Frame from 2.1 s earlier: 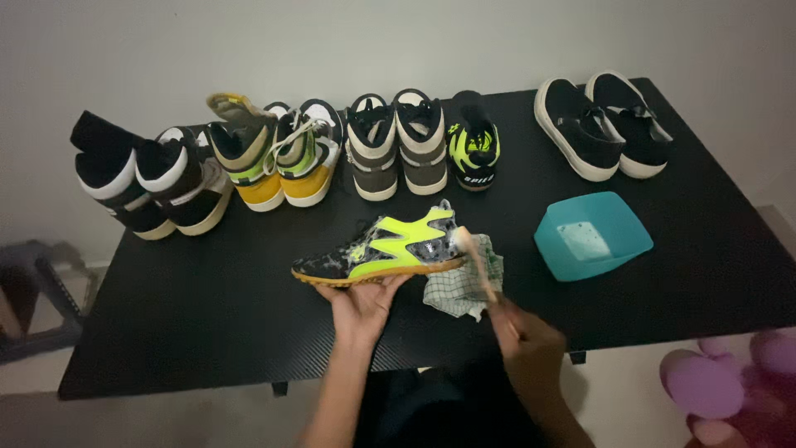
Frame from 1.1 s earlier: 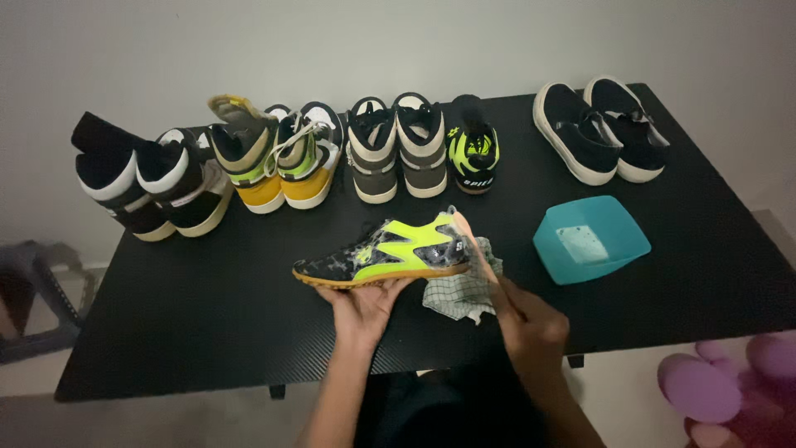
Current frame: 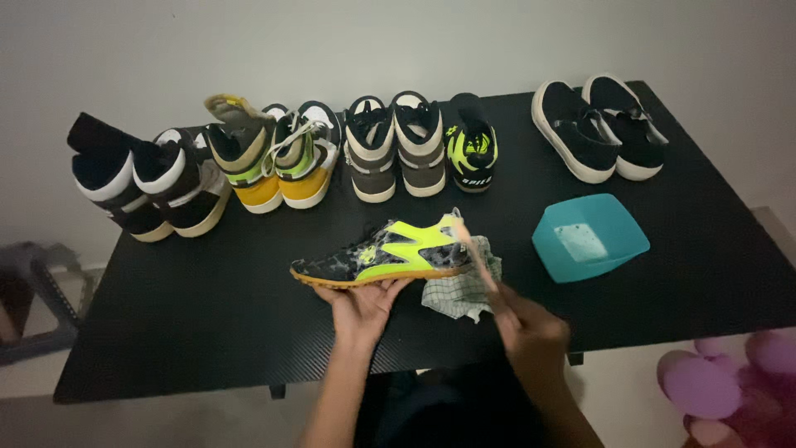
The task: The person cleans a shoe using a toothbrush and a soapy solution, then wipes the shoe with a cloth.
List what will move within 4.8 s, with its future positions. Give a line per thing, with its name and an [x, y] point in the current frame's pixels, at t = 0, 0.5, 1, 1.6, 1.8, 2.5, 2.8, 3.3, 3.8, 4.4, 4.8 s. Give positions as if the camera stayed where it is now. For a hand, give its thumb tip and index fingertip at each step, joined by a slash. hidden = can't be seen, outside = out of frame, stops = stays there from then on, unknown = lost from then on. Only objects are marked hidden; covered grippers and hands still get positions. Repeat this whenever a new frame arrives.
peach toothbrush: [483, 269] [483, 276] [484, 275] [477, 282] [481, 276] [479, 279] [484, 278] [481, 278] [476, 277] [460, 275] [464, 267]
right hand: [493, 306]/[499, 286] [491, 305]/[493, 288] [494, 302]/[500, 285] [489, 313]/[491, 293] [491, 305]/[495, 308] [486, 304]/[492, 290] [493, 307]/[493, 283] [491, 310]/[494, 301] [482, 307]/[487, 292] [468, 301]/[468, 280] [474, 294]/[475, 275]

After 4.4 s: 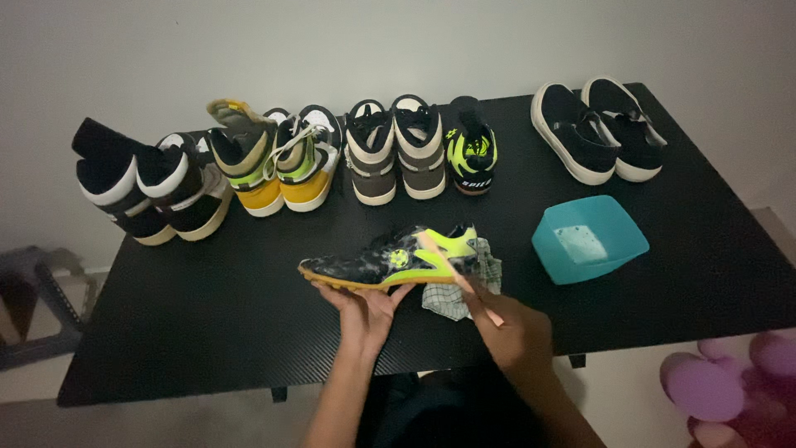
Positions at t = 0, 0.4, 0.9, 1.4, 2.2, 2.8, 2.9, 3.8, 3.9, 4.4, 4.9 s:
peach toothbrush: [460, 277] [464, 269] [480, 286] [485, 289] [475, 290] [451, 277] [463, 266] [454, 259] [446, 269] [457, 257] [451, 263]
right hand: [468, 303]/[468, 282] [474, 296]/[475, 277] [492, 312]/[493, 291] [502, 318]/[501, 308] [482, 310]/[482, 298] [462, 292]/[462, 288] [463, 286]/[460, 280] [457, 279]/[463, 284] stops

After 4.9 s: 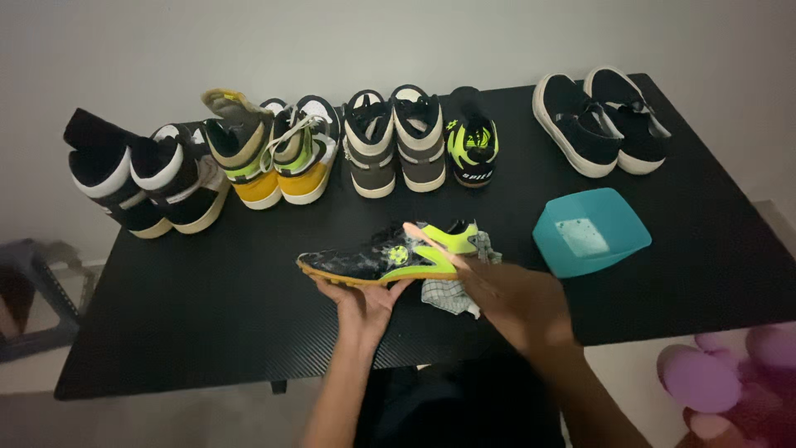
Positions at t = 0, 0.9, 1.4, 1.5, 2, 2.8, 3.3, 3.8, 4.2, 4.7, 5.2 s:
peach toothbrush: [451, 258] [457, 260] [465, 268] [453, 275] [461, 270] [453, 276] [473, 281] [455, 274] [457, 282] [460, 259] [442, 271]
right hand: [454, 270]/[463, 283] [478, 300]/[457, 257] [480, 293]/[473, 266] [470, 312]/[473, 303] [466, 296]/[462, 274] [473, 295]/[466, 277] [498, 304]/[489, 281] [480, 303]/[464, 283] [471, 303]/[465, 286] [476, 283]/[473, 266] [456, 280]/[455, 270]

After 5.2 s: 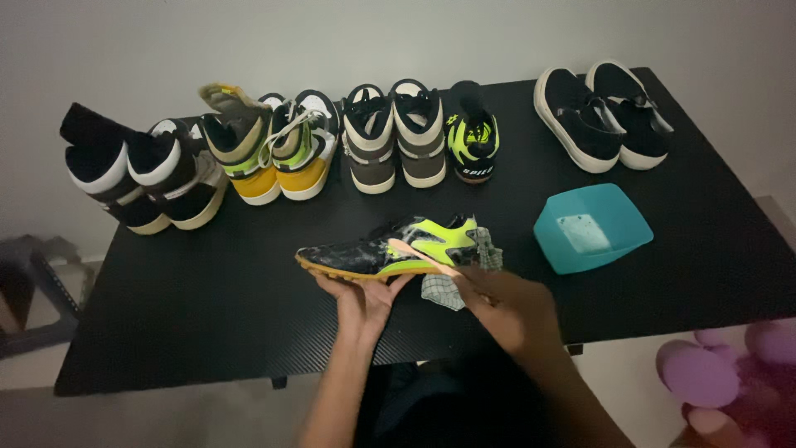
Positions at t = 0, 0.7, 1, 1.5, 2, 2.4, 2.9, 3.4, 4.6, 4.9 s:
peach toothbrush: [443, 268] [441, 270] [473, 275] [478, 268] [475, 261] [465, 260] [462, 267] [455, 270] [464, 264] [465, 258]
right hand: [457, 276]/[456, 266] [457, 278]/[455, 284] [501, 299]/[487, 276] [499, 282]/[495, 269] [506, 275]/[497, 258] [495, 279]/[489, 271] [488, 280]/[487, 281] [473, 281]/[469, 268] [476, 265]/[477, 276] [489, 272]/[488, 272]

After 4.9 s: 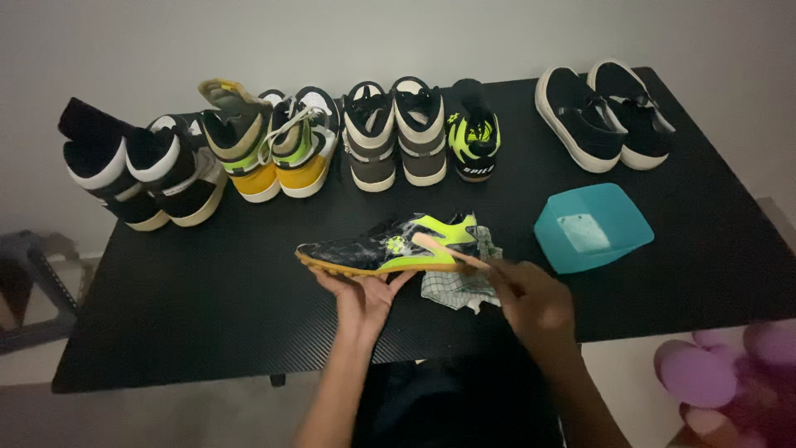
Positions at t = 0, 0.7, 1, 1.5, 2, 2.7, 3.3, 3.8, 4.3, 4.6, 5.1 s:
right hand: [489, 272]/[488, 272] [483, 262]/[484, 259] [480, 266]/[479, 255] [484, 262]/[482, 287] [471, 266]/[481, 263] [478, 280]/[484, 271] [483, 266]/[482, 264] [478, 279]/[465, 262] [486, 266]/[492, 296] [478, 282]/[485, 277] [471, 277]/[473, 277]

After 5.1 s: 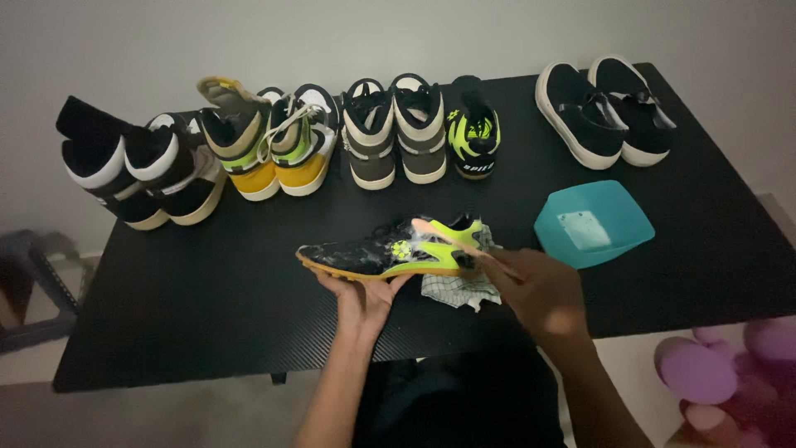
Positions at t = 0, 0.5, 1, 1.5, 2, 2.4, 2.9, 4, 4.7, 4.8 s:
peach toothbrush: [464, 248] [454, 253] [466, 255] [465, 262] [466, 264] [476, 273] [449, 269] [462, 252] [453, 254] [453, 264]
right hand: [470, 275]/[473, 275] [460, 274]/[483, 295] [474, 269]/[483, 285] [492, 276]/[477, 269] [485, 278]/[482, 270] [493, 295]/[493, 281] [465, 288]/[465, 277] [480, 278]/[479, 297] [473, 271]/[469, 278] [474, 275]/[471, 277]

